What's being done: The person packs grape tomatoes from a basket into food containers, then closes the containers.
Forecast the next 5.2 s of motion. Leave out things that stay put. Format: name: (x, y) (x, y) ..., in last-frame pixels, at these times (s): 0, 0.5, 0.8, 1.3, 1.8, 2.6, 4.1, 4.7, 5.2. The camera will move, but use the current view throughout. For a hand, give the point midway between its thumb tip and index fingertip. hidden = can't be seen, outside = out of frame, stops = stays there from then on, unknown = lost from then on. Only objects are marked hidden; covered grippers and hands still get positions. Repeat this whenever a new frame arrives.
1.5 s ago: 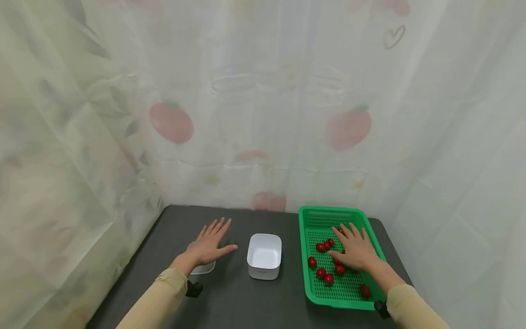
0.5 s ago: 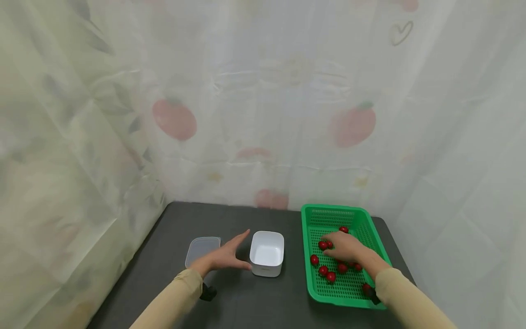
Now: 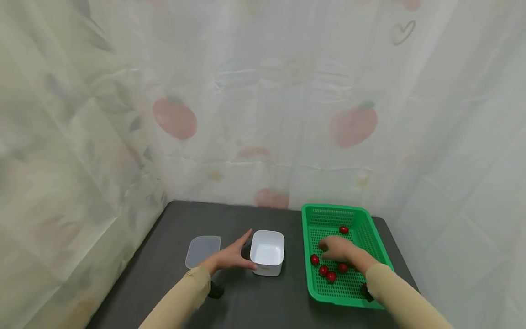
red grape tomato: (315, 260) (315, 260) (315, 260) (315, 260) (314, 261) (315, 253) (277, 238) (266, 247) (263, 252)
right hand: (314, 254) (310, 256) (309, 258) (309, 261) (308, 262) (311, 256) (272, 240) (260, 249) (258, 254)

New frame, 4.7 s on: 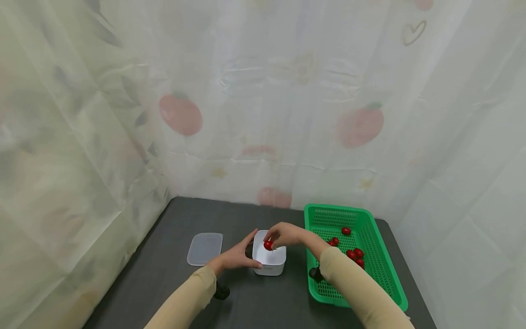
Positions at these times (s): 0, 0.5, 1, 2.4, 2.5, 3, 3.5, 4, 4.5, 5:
red grape tomato: (268, 245) (265, 250) (260, 254) stops
right hand: (262, 247) (260, 252) (259, 253) (306, 233) (308, 234) (324, 242) (332, 246) (336, 252) (336, 255) (336, 258)

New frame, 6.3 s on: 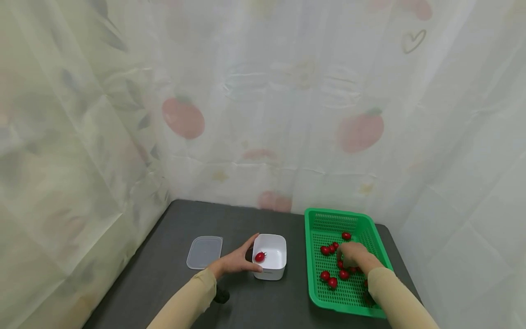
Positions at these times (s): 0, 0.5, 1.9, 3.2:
red grape tomato: (340, 264) (340, 264) (321, 237) (283, 242)
right hand: (338, 265) (338, 265) (315, 238) (277, 244)

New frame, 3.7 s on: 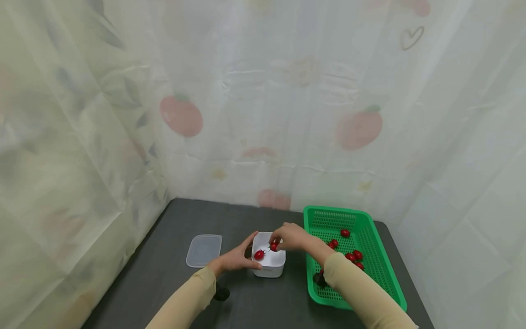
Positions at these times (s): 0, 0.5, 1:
red grape tomato: (274, 247) (271, 252) (277, 261)

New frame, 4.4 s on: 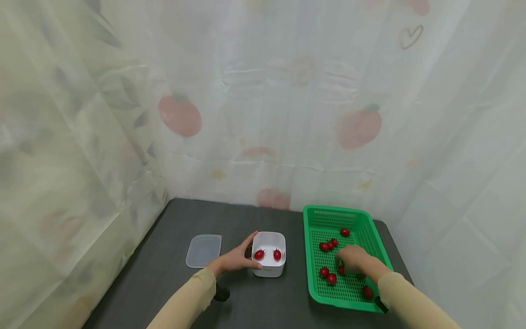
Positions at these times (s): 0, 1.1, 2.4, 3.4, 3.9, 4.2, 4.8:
red grape tomato: (342, 271) (342, 270) (339, 251) (315, 235) (299, 235) (289, 236) (276, 238)
right hand: (338, 270) (341, 272) (332, 252) (309, 236) (292, 236) (283, 237) (270, 241)

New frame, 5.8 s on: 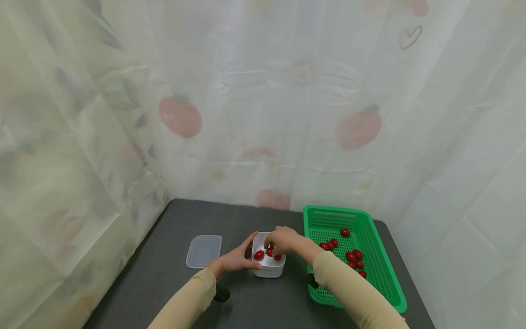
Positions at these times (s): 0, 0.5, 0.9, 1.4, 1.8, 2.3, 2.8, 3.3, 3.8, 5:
red grape tomato: (270, 251) (273, 261) stops
red grape tomato: (324, 272) (324, 272) (324, 272) (324, 272) (324, 272) (324, 272) (324, 272) (324, 272) (325, 274) (327, 259)
right hand: (264, 254) (272, 246) (291, 240) (310, 247) (316, 257) (320, 266) (318, 272) (320, 274) (320, 275) (322, 261)

